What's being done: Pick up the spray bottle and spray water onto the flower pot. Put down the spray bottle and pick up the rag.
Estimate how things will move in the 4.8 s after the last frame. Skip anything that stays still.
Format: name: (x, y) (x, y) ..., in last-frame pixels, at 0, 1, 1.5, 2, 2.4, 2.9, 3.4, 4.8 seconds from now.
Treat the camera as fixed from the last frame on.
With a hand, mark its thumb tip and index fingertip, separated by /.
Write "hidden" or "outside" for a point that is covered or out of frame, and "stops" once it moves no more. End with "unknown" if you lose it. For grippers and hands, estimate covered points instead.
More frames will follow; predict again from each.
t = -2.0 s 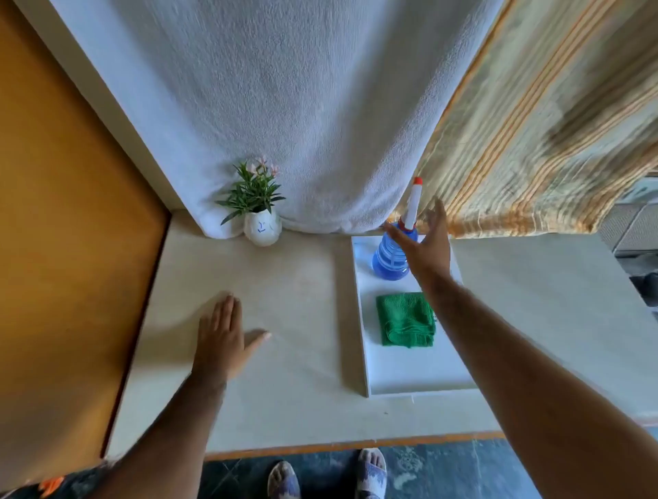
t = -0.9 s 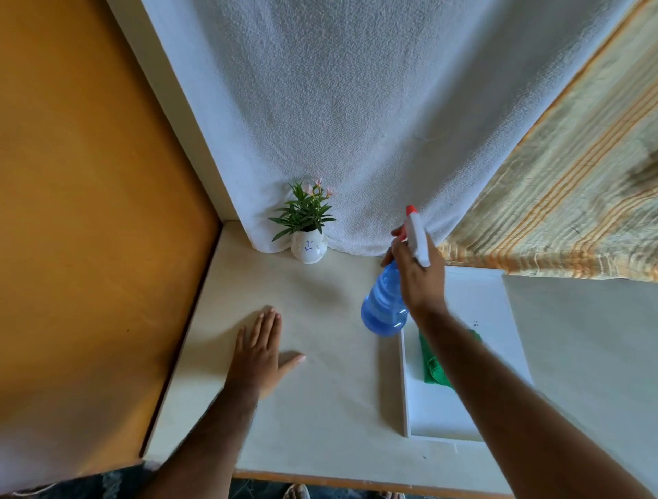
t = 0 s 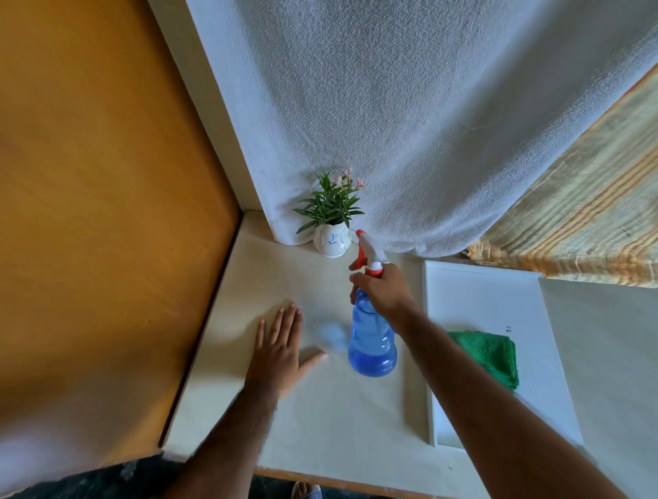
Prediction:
blue spray bottle: (372, 321) (359, 321) (357, 320) (458, 270) (490, 266) (479, 284) (486, 283) (486, 283)
green rag: (487, 357) (487, 357) (487, 357) (487, 357) (487, 357) (487, 357) (487, 357) (402, 295)
left hand: (322, 357)/(298, 321) (300, 347)/(278, 315) (300, 348)/(278, 317) (301, 343)/(276, 316) stops
right hand: (353, 278)/(353, 274) (333, 280)/(337, 282) (325, 274)/(338, 274) (474, 226)/(476, 210) (509, 232)/(527, 196) (490, 258)/(505, 225) (478, 319)/(524, 291) (395, 297)/(399, 283)

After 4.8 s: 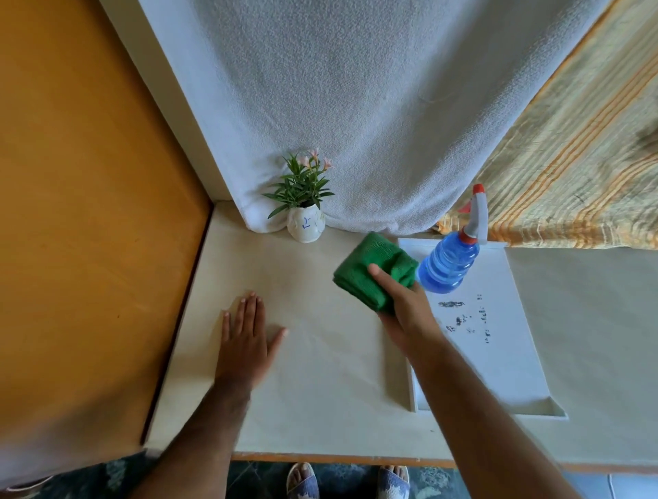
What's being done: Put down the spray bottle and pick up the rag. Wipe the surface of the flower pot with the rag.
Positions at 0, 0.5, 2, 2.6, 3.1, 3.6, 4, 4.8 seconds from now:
green rag: (374, 270) (305, 244) (303, 235) (305, 241) (308, 235) (309, 234) (311, 233) (314, 227)
right hand: (368, 271)/(371, 258) (322, 259)/(313, 231) (317, 250)/(307, 225) (320, 253)/(311, 230) (323, 249)/(315, 224) (324, 248)/(316, 225) (326, 248)/(319, 229) (326, 244)/(324, 226)

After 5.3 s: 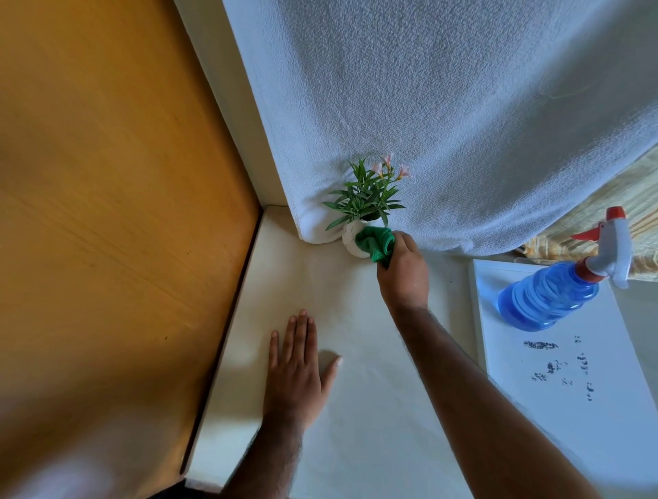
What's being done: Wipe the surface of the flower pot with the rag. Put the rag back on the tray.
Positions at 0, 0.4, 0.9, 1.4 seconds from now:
green rag: (375, 244) (365, 247) (392, 280) (536, 378)
right hand: (386, 264)/(387, 244) (384, 270)/(378, 245) (416, 301)/(402, 263) (564, 423)/(543, 364)

